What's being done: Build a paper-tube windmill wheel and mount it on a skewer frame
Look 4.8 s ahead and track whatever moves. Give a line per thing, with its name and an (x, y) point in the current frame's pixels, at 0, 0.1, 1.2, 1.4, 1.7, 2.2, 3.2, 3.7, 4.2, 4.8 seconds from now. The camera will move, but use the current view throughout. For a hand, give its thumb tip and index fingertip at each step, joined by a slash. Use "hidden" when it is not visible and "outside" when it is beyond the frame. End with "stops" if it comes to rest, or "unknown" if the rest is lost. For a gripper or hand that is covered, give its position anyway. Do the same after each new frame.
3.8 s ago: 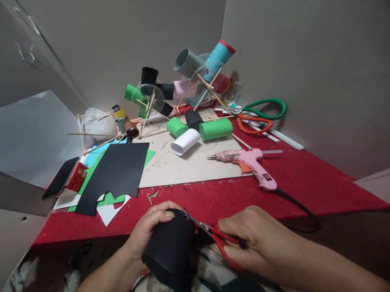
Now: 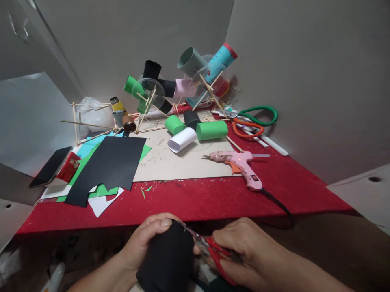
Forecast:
black paper tube: (167, 256) (167, 257) (165, 253) (164, 253) (163, 251) (168, 254) (173, 264) (175, 268) (171, 260) (157, 238)
small red-handled scissors: (207, 243) (207, 243) (205, 240) (204, 239) (209, 236) (205, 240) (212, 247) (214, 250) (212, 244) (233, 239)
left hand: (171, 222)/(187, 231) (172, 223)/(188, 233) (167, 216)/(189, 231) (166, 214)/(188, 230) (163, 213)/(183, 225) (167, 218)/(181, 226) (178, 225)/(195, 236) (181, 228)/(196, 240) (166, 223)/(189, 241) (156, 200)/(186, 226)
right hand: (211, 257)/(231, 268) (212, 258)/(231, 272) (209, 251)/(230, 264) (207, 247)/(229, 262) (211, 255)/(234, 261) (213, 258)/(230, 268) (221, 265)/(238, 280) (228, 269)/(245, 274) (218, 257)/(240, 276) (242, 235)/(247, 258)

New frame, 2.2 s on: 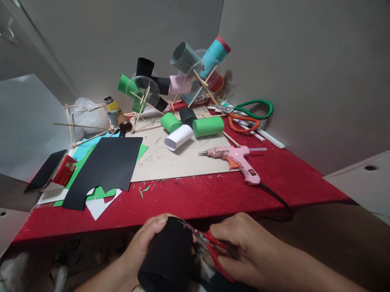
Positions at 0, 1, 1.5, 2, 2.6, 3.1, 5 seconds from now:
black paper tube: (167, 255) (172, 265) (174, 270) (170, 262) (156, 239) outside (152, 197)
small red-handled scissors: (205, 238) (212, 245) (213, 248) (212, 242) (233, 235) (252, 282) hidden
left hand: (165, 218)/(180, 226) (176, 224)/(193, 235) (179, 228)/(195, 239) (164, 223)/(188, 241) (153, 200)/(184, 226) (167, 233)/(201, 257) (148, 169)/(166, 178)
right hand: (213, 256)/(230, 266) (222, 263)/(238, 278) (228, 266)/(245, 271) (218, 255)/(240, 273) (241, 231)/(247, 254) outside unknown

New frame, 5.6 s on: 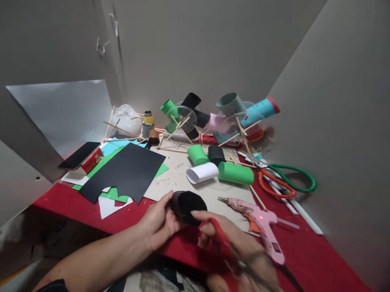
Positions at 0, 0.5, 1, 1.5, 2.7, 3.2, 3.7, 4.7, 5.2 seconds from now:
black paper tube: (188, 208) (192, 212) (190, 222) (182, 211) (167, 247) (161, 226) (184, 215) (153, 223) (147, 225)
small red-handled scissors: (229, 253) (214, 216) (192, 220) (257, 235) (216, 256) (226, 269) (200, 277) (227, 257) (185, 261)
left hand: (173, 193)/(184, 195) (168, 193)/(185, 197) (176, 200)/(201, 222) (173, 202)/(193, 216) (184, 213)/(197, 238) (175, 200)/(186, 211) (172, 194)/(180, 190) (163, 197)/(174, 202) (158, 195)/(167, 199)
right hand: (205, 259)/(198, 223) (197, 221)/(198, 223) (183, 233)/(197, 240) (216, 249)/(209, 205) (225, 264)/outside (243, 281)/outside outside/(187, 253) (205, 266)/(209, 266) (177, 276)/(191, 286)

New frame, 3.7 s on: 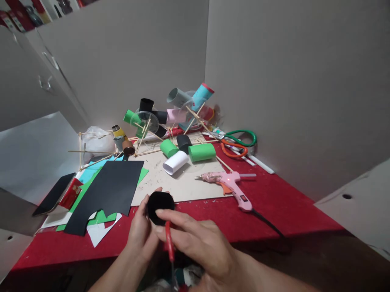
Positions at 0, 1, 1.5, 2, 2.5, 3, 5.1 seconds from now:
black paper tube: (161, 208) (140, 229) (134, 234) (132, 241) (134, 242) (137, 243) (144, 254)
small red-handled scissors: (171, 253) (200, 227) (178, 250) (172, 245) (171, 244) (174, 244) (185, 246)
left hand: (153, 195)/(160, 189) (145, 202)/(154, 201) (139, 202)/(146, 201) (141, 204)/(145, 205) (142, 212)/(149, 207) (146, 221)/(154, 215) (154, 212)/(161, 229)
right hand: outside/(156, 238) (184, 244)/(189, 243) (173, 267)/(187, 270) (172, 268)/(186, 269) (173, 268)/(187, 271) (174, 266)/(191, 273) (187, 263)/(200, 271)

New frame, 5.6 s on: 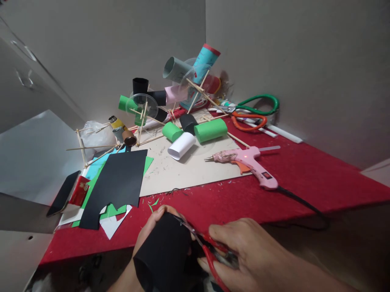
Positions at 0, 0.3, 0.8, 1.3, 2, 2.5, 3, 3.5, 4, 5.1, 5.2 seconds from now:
black paper tube: (162, 252) (164, 253) (169, 257) (172, 259) (179, 265) (152, 202) (144, 182) (150, 184) (145, 184) (118, 221) (118, 221)
small red-handled scissors: (202, 240) (205, 241) (210, 243) (213, 244) (219, 246) (228, 224) (206, 220) (166, 207) (149, 178) (144, 214) (145, 226)
left hand: (164, 204)/(174, 225) (165, 206)/(176, 222) (170, 208)/(181, 223) (175, 210)/(187, 228) (186, 212)/(197, 234) (149, 178)/(160, 185) (134, 163)/(147, 170) (140, 159)/(153, 166) (148, 160)/(156, 176) (130, 191)/(135, 197) (125, 193)/(130, 198)
right hand: (211, 256)/(229, 266) (212, 256)/(232, 268) (219, 256)/(239, 270) (227, 260)/(242, 271) (229, 258)/(248, 269) (216, 237)/(246, 245) (196, 236)/(227, 238) (156, 220)/(162, 232) (138, 179)/(149, 189) (144, 233)/(148, 258) (150, 255)/(156, 281)

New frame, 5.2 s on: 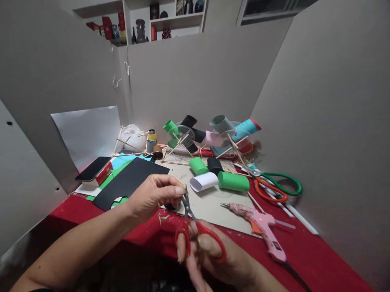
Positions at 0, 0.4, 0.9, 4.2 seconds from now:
black paper tube: (170, 205) (170, 205) (178, 180) hidden
small red-handled scissors: (190, 217) (210, 263) (231, 260) (165, 193)
left hand: (185, 188)/(181, 193) (169, 196)/(171, 189) (174, 190)/(167, 197) unknown
right hand: (196, 235)/(176, 264) outside (243, 291)/outside (257, 213)/(258, 215)

